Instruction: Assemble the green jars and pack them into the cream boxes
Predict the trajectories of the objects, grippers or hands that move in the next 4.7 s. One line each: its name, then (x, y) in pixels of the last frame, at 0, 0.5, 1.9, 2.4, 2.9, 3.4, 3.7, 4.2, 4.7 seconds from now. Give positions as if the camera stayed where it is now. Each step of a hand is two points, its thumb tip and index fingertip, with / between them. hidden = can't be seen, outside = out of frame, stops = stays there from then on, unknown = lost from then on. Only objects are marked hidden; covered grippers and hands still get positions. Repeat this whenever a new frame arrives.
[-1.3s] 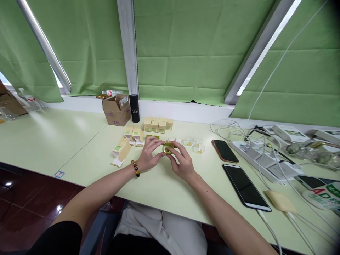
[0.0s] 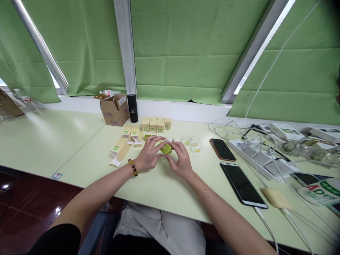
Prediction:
green jar cap: (166, 149) (156, 138) (160, 142) (162, 144) (164, 146) (164, 146) (164, 147) (164, 147) (161, 143)
left hand: (162, 154)/(169, 142) (157, 142)/(156, 133) (158, 144)/(159, 137) (161, 146)/(160, 140) (164, 147)/(162, 142) (165, 149)/(162, 144) (166, 151)/(163, 145) (167, 154)/(166, 141) (165, 149)/(164, 139)
right hand: (166, 154)/(167, 143) (173, 149)/(171, 140) (174, 146)/(175, 139) (169, 147)/(170, 142) (169, 147)/(169, 142) (169, 147)/(167, 142) (169, 147)/(167, 143) (168, 147)/(167, 144) (166, 152)/(168, 142)

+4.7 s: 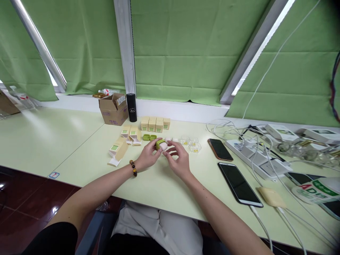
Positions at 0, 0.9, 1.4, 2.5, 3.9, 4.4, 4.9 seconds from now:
green jar cap: (160, 142) (160, 147) (160, 146) (159, 147) (164, 150) (157, 141) (155, 137)
white inner cap: (164, 146) (163, 150) (163, 149) (161, 148) hidden (161, 143) (158, 140)
clear glass jar: (195, 147) (195, 147) (195, 147) (195, 147) (195, 147) (187, 147) (168, 152)
left hand: (163, 148)/(163, 138) (165, 149)/(169, 145) (165, 148)/(167, 143) (166, 150)/(167, 146) (165, 158)/(168, 143) (161, 146)/(160, 141) (157, 143)/(156, 134)
right hand: (164, 151)/(166, 142) (167, 153)/(161, 145) (167, 153)/(162, 144) (165, 153)/(160, 144) (164, 149)/(168, 140) (188, 147)/(191, 147) (171, 158)/(172, 156)

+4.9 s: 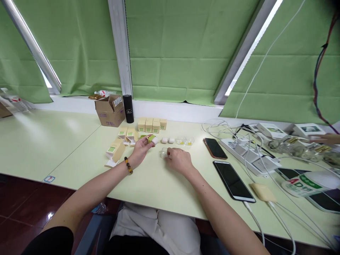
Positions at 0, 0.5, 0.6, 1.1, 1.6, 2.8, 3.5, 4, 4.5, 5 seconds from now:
green jar cap: (151, 138) (149, 136) (149, 136) (149, 137) (153, 140) (162, 143) (162, 145) (161, 144) (163, 144) (170, 141)
clear glass jar: (165, 152) (162, 153) (161, 151) (161, 153) (165, 146) (164, 148) (162, 149) (161, 149) (162, 149) (169, 145)
left hand: (154, 143)/(153, 135) (152, 141)/(150, 134) (151, 140)/(149, 134) (151, 142)/(149, 135) (155, 146)/(152, 137) (161, 151)/(156, 141) (161, 149)/(158, 144) (159, 146)/(157, 143) (158, 146)/(158, 143) (155, 144)/(157, 144)
right hand: (168, 158)/(169, 156) (162, 157)/(164, 149) (162, 156)/(164, 147) (165, 156)/(158, 149) (161, 152)/(166, 144) (162, 151)/(168, 143) (158, 153)/(166, 143) (160, 152)/(164, 142) (161, 151)/(165, 142) (177, 143)/(172, 143)

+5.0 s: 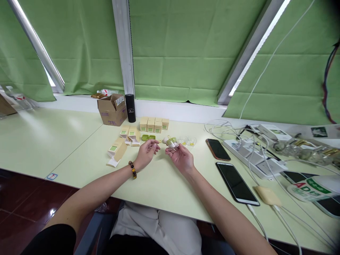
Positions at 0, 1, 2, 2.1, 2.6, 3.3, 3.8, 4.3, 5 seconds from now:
green jar cap: (172, 141) (165, 151) (165, 154) (165, 154) (165, 154) hidden hidden hidden hidden
clear glass jar: (172, 145) (165, 156) stops
cream carton box: (117, 149) (116, 151) (166, 131) (170, 132) (169, 136) (165, 148) (167, 153) (163, 137) (163, 138)
left hand: (157, 144)/(158, 144) (127, 145)/(123, 134) (162, 143)/(159, 135) (165, 147)/(162, 138) (162, 151)/(159, 140) (155, 151)/(160, 151) (156, 153)/(159, 143) (158, 150)/(152, 135) (158, 149)/(159, 138)
right hand: (179, 143)/(174, 144) (160, 158)/(167, 151) (163, 155)/(162, 143) (165, 153)/(164, 142) (169, 151)/(172, 147) (167, 156)/(172, 151) (168, 158)/(172, 144) (168, 154)/(168, 144) (170, 150)/(168, 139)

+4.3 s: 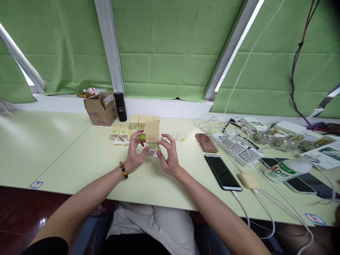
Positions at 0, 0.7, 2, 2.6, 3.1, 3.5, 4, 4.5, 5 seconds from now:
left hand: (149, 148)/(142, 133) (149, 147)/(149, 136) (152, 147)/(152, 138) (156, 155)/(152, 135) (149, 146)/(148, 137) (149, 145)/(148, 139) (150, 146)/(149, 139) stops

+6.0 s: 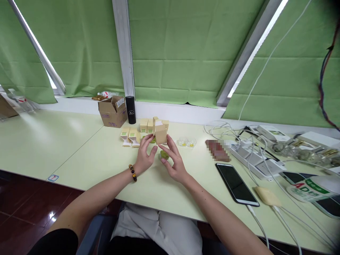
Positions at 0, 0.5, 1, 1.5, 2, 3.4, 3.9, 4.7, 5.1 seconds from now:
green jar cap: (165, 154) (164, 154) (166, 153) (178, 144) (166, 147) (162, 154) (162, 155) hidden hidden
clear glass jar: (164, 158) (164, 159) (165, 157) (174, 144) (162, 148) hidden hidden hidden hidden
cream carton box: (161, 132) (152, 139) (154, 144) (162, 153) (161, 156) stops
left hand: (157, 147)/(156, 137) (153, 143)/(147, 137) (153, 149)/(150, 139) (160, 158)/(158, 144) (158, 150)/(159, 144) (156, 153)/(162, 142) (157, 151)/(161, 141) (160, 152)/(158, 144) (159, 152)/(160, 148)
right hand: (162, 158)/(159, 146) (165, 157)/(162, 155) (166, 159)/(165, 149) (174, 149)/(179, 139) (165, 154)/(168, 143) (165, 152)/(162, 153) (175, 146)/(172, 144) (166, 151)/(169, 144) (167, 152)/(168, 145)

